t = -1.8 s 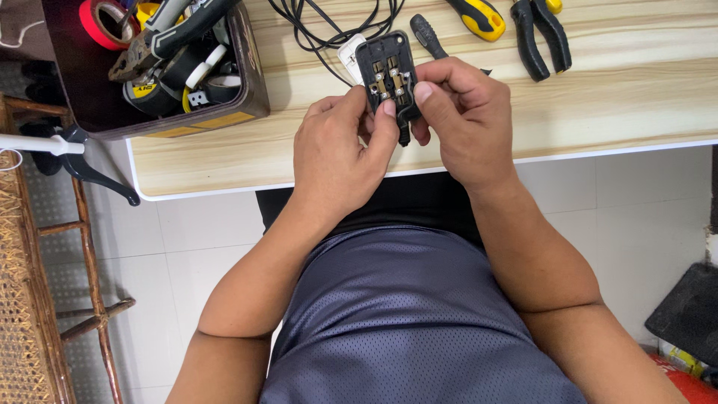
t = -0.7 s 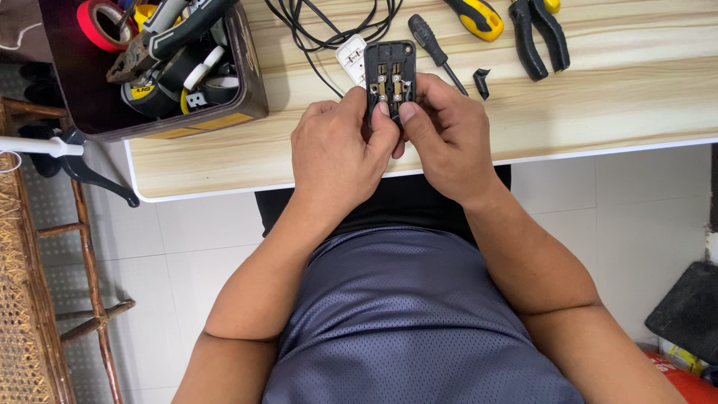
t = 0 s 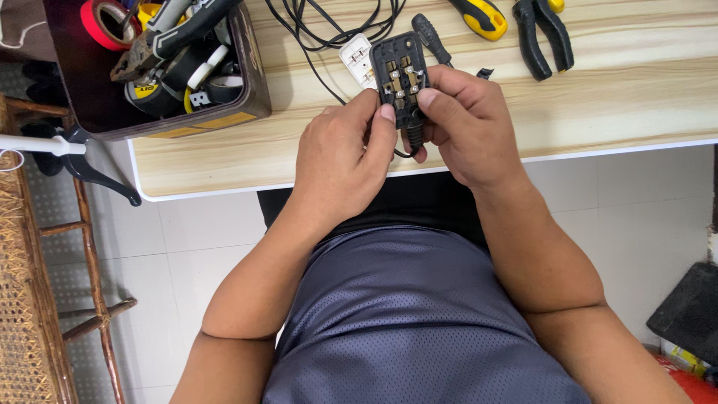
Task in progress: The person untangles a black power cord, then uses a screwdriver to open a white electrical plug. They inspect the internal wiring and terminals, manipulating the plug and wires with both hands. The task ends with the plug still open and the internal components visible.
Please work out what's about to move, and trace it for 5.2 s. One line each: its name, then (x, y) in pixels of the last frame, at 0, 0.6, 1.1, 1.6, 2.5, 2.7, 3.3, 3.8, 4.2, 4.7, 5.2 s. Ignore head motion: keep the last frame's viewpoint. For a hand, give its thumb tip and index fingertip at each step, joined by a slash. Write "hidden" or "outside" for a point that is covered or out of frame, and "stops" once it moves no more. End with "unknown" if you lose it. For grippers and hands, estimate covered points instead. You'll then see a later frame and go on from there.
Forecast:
open black socket housing with brass terminals and attached cord: (402, 76) (399, 81) (402, 78) (397, 79) (354, 103) (341, 107) (329, 84) (334, 73) (341, 68) (343, 70) (342, 76)
left hand: (390, 109)/(378, 136) (390, 111)/(383, 134) (384, 112)/(377, 123) (389, 109)/(375, 130) (325, 89)/(355, 73) (303, 90)/(343, 69) (288, 71)/(325, 40) (293, 56)/(337, 29) (297, 55)/(338, 28) (298, 55)/(340, 31) (297, 56)/(346, 33)
right hand: (425, 92)/(398, 89) (429, 91)/(399, 91) (420, 106)/(397, 81) (411, 107)/(392, 85) (372, 122)/(372, 92) (359, 122)/(360, 103) (425, 99)/(426, 93) (416, 106)/(417, 100) stops

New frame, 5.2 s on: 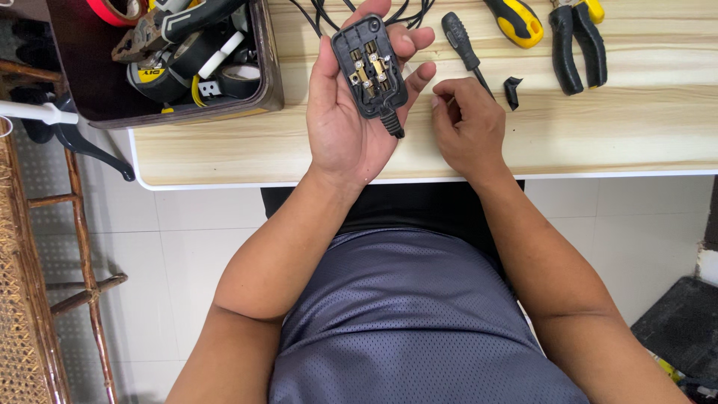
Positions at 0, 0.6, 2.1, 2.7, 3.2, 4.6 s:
open black socket housing with brass terminals and attached cord: (370, 67) (376, 68) (358, 83) (317, 108) (298, 99) (312, 98)
left hand: (321, 41)/(381, 19) (326, 40)/(387, 18) (309, 67)/(355, 35) (305, 146)/(278, 87) (289, 140)/(256, 81) (302, 135)/(275, 81)
right hand: (436, 99)/(439, 92) (437, 96)/(440, 89) (384, 131)/(389, 116) (368, 102)/(366, 82) (354, 87)/(346, 64) (361, 90)/(355, 67)

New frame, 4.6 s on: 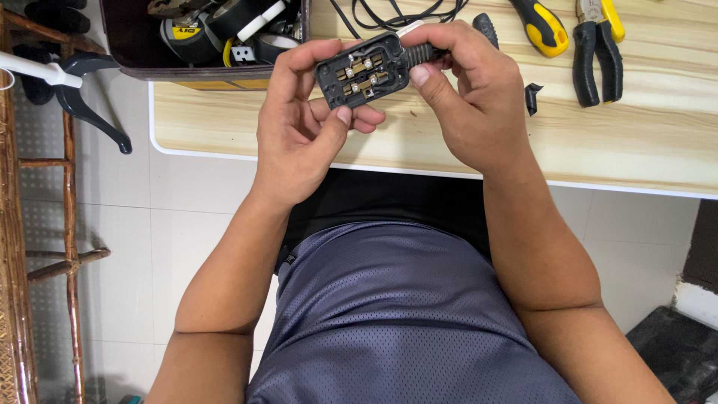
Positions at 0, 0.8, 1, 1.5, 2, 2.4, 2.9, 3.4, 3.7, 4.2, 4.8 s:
left hand: (345, 109)/(331, 51) (346, 108)/(336, 51) (347, 108)/(337, 51) (349, 110)/(338, 52) (356, 112)/(339, 48) (360, 111)/(342, 55) (360, 110)/(344, 58) (361, 113)/(344, 47) stops
right hand: (411, 71)/(410, 47) (413, 77)/(412, 54) (413, 78)/(412, 55) (415, 77)/(414, 55) (415, 76)/(413, 55) (415, 77)/(414, 55) (416, 78)/(415, 56) (417, 82)/(427, 50) (410, 93)/(429, 62) (398, 98)/(420, 74) (399, 98)/(421, 75)

